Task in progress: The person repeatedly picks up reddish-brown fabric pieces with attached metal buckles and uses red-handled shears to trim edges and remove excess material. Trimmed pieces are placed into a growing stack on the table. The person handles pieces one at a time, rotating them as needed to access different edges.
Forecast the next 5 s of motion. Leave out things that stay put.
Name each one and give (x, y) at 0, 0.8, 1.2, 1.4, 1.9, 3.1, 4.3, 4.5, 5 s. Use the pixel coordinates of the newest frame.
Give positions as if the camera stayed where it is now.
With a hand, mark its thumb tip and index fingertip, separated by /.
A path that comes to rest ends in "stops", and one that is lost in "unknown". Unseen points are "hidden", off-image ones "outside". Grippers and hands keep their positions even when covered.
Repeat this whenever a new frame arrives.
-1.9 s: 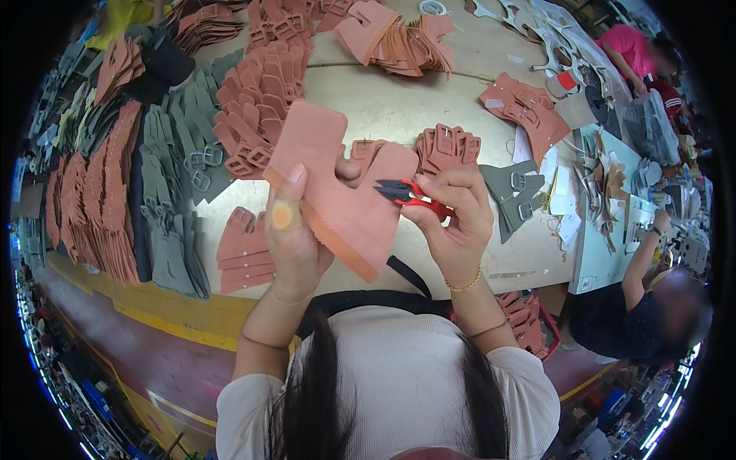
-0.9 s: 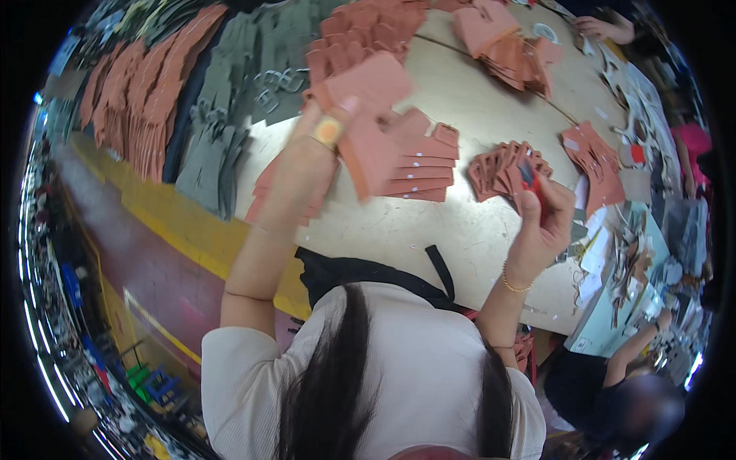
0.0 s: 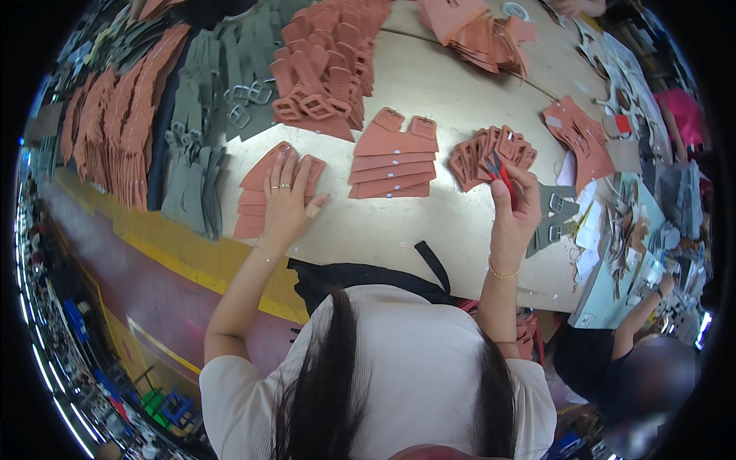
red-handled thread snips: (504, 176) (458, 159) (458, 163) (459, 166) (493, 181) (488, 162) (473, 178) (477, 175) (476, 170)
reddish-brown piece with two buckles: (283, 175) (314, 183) stops
reddish-brown piece with two buckles: (396, 137) (412, 156) (421, 169) (423, 176) (430, 162) (391, 147) (400, 138) (398, 138) (398, 144)
left hand: (325, 190)/(311, 156) (417, 143)/(407, 130) (428, 162)/(416, 143) (428, 167)/(418, 149) (409, 139)/(412, 132) (426, 163)/(424, 138) (406, 145)/(433, 130) (406, 145)/(431, 131) (410, 152)/(426, 131)
right hand: (492, 180)/(503, 167) (446, 166)/(463, 145) (449, 174)/(468, 149) (449, 175)/(468, 150) (461, 176)/(479, 165) (465, 159)/(481, 143) (452, 178)/(477, 165) (454, 173)/(482, 162) (461, 172)/(482, 164)

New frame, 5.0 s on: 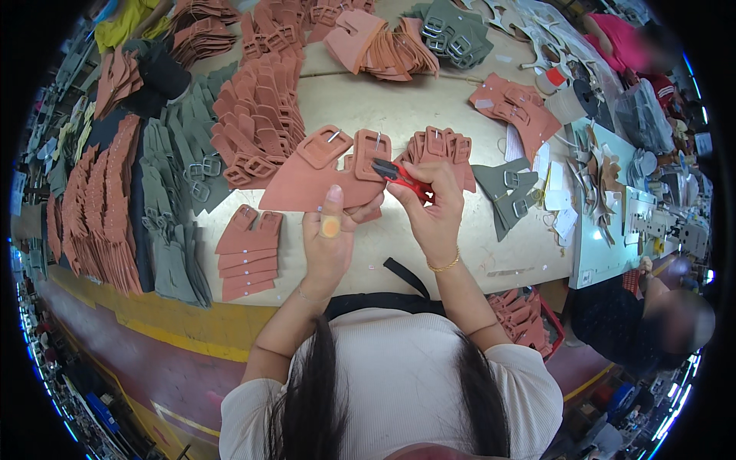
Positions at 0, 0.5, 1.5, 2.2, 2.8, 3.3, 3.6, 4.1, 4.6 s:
red-handled thread snips: (403, 178) (429, 168) (413, 183) (501, 158) (423, 166) (411, 197) (409, 197) (400, 187) (397, 186)
reddish-brown piece with two buckles: (323, 181) (324, 179) (330, 187) (331, 184) (370, 193) (344, 246) (343, 245) (368, 193) (368, 189)
left hand: (330, 184)/(344, 161) (329, 186)/(340, 158) (340, 194)/(352, 175) (330, 185)/(348, 174) (355, 200)/(366, 188) (355, 209)/(362, 232) (348, 209)/(358, 220) (352, 194)/(358, 173) (357, 201)/(358, 177)
right hand: (390, 185)/(407, 170) (408, 179)/(427, 159) (379, 189)/(387, 170) (470, 147)/(475, 138) (394, 182)/(399, 180) (417, 220)/(399, 189) (413, 216)/(398, 187) (393, 201)/(408, 170) (390, 202)/(407, 171)

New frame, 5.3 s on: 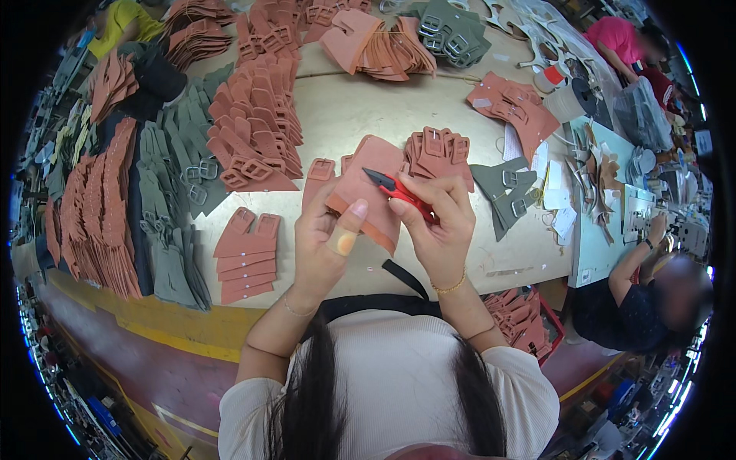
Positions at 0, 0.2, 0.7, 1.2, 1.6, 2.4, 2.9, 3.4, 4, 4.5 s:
red-handled thread snips: (398, 191) (397, 189) (417, 187) (416, 198) (406, 198) (406, 197) (404, 190) (432, 179) (406, 191) (397, 190)
reddish-brown piece with two buckles: (368, 191) (367, 190) (368, 189) (344, 196) (344, 196) (342, 200) (330, 202) (242, 231) (246, 225) (246, 225)
left hand: (358, 205)/(359, 177) (361, 206)/(361, 178) (345, 191)/(349, 166) (327, 190)/(329, 153) (346, 198)/(325, 153) (348, 201)/(329, 155) (339, 196)/(321, 156) (260, 240)/(273, 213) (330, 189)/(310, 183) (329, 178)/(326, 165)
right hand: (390, 204)/(406, 175) (390, 202)/(405, 174) (403, 197)/(422, 168) (409, 212)/(421, 182) (407, 213)/(420, 183) (401, 214)/(414, 185) (403, 201)/(411, 176) (421, 190)/(434, 163) (402, 198)/(401, 179) (384, 199)/(391, 176)

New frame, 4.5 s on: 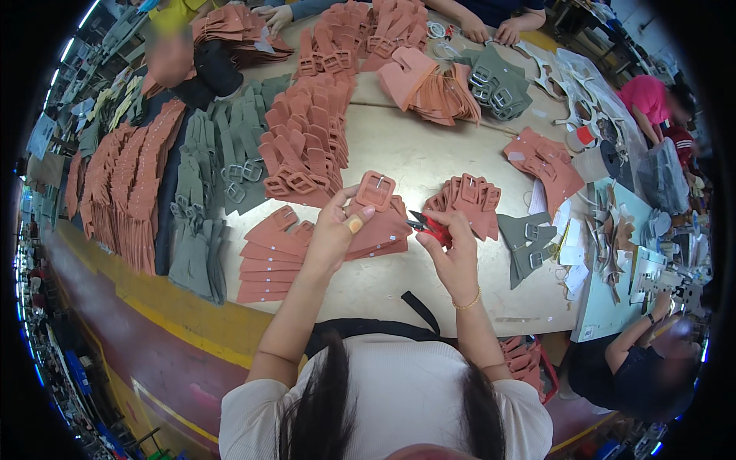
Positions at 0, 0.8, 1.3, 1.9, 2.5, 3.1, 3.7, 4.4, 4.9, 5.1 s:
red-handled thread snips: (432, 228) (413, 218) (416, 220) (459, 205) (417, 230) (458, 208) (468, 226) (452, 251) (447, 225) (432, 236)
reddish-brown piece with two buckles: (374, 215) (387, 229) (395, 235) (394, 227) (383, 232) (390, 227) (429, 243) (424, 248) (361, 226) (358, 229)
left hand: (372, 206)/(370, 193) (380, 225)/(376, 201) (384, 230)/(385, 208) (383, 230)/(383, 207) (373, 223)/(375, 207) (353, 222)/(384, 207) (385, 255)/(381, 244) (401, 277)/(395, 259) (379, 226)/(394, 223) (373, 229)/(389, 227)
right hand: (419, 234)/(429, 214) (405, 226)/(419, 204) (407, 228)/(425, 206) (426, 199)/(428, 204) (402, 233)/(411, 223) (421, 217)/(419, 192) (451, 229)/(465, 216) (443, 255)/(448, 239) (432, 236)/(434, 213) (424, 242)/(434, 218)

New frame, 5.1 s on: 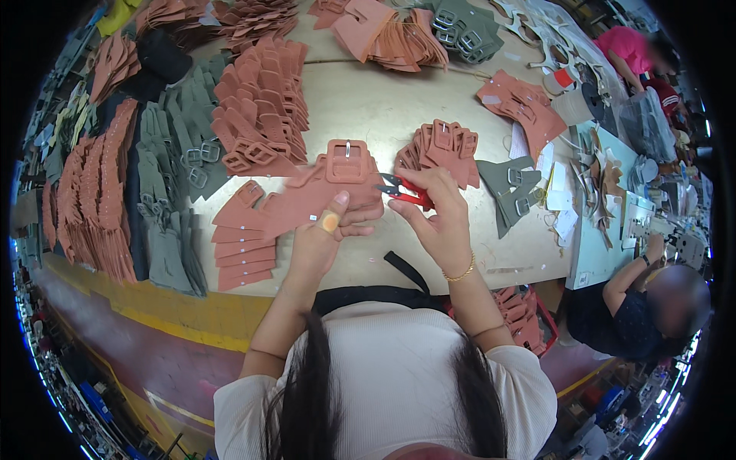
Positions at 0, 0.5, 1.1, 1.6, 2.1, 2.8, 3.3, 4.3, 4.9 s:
red-handled thread snips: (406, 191) (391, 186) (394, 190) (402, 205) (426, 192) (413, 195) (406, 199) (407, 196) (403, 208)
reddish-brown piece with two buckles: (320, 193) (324, 209) (329, 211) (342, 206) (372, 196) (357, 229) (353, 234) (355, 232) (358, 221)
left hand: (341, 191)/(359, 186) (357, 207)/(372, 192) (363, 214)/(376, 203) (369, 217)/(369, 201) (344, 213)/(371, 226) (350, 194)/(362, 205) (355, 199)/(367, 218) (359, 196)/(369, 215) (358, 194)/(370, 174)
right hand: (398, 198)/(406, 171) (390, 198)/(396, 169) (398, 199)/(399, 173) (368, 207)/(376, 200) (399, 199)/(400, 183) (414, 213)/(407, 181) (408, 215)/(396, 191) (411, 209)/(400, 185) (413, 224)/(395, 193)

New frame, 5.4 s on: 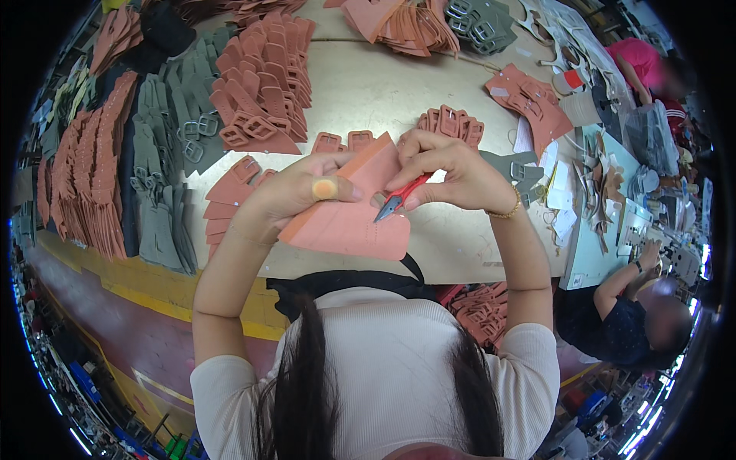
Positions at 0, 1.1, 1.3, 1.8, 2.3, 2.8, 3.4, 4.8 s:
red-handled thread snips: (401, 195) (401, 195) (402, 192) (396, 195) (443, 166) (451, 149) (403, 169) (389, 185)
reddish-brown piece with two buckles: (354, 207) (352, 209) (350, 210) (347, 212) (242, 182) (250, 179) stops
reddish-brown piece with two buckles: (343, 146) (343, 146) (343, 146) (343, 146) (343, 146) (343, 146) (355, 157) (373, 172)
left hand: (363, 194)/(381, 169) (365, 192)/(380, 177) (362, 192)/(381, 176) (360, 193)/(378, 176) (241, 188)/(268, 160) (247, 200)/(269, 171) (346, 161)/(331, 145) (343, 165)/(343, 154)
right hand: (410, 216)/(390, 186) (409, 215)/(394, 188) (408, 216)/(392, 189) (406, 211)/(393, 189) (440, 180)/(433, 159) (449, 153)/(439, 139) (392, 178)/(399, 159) (370, 180)/(381, 173)

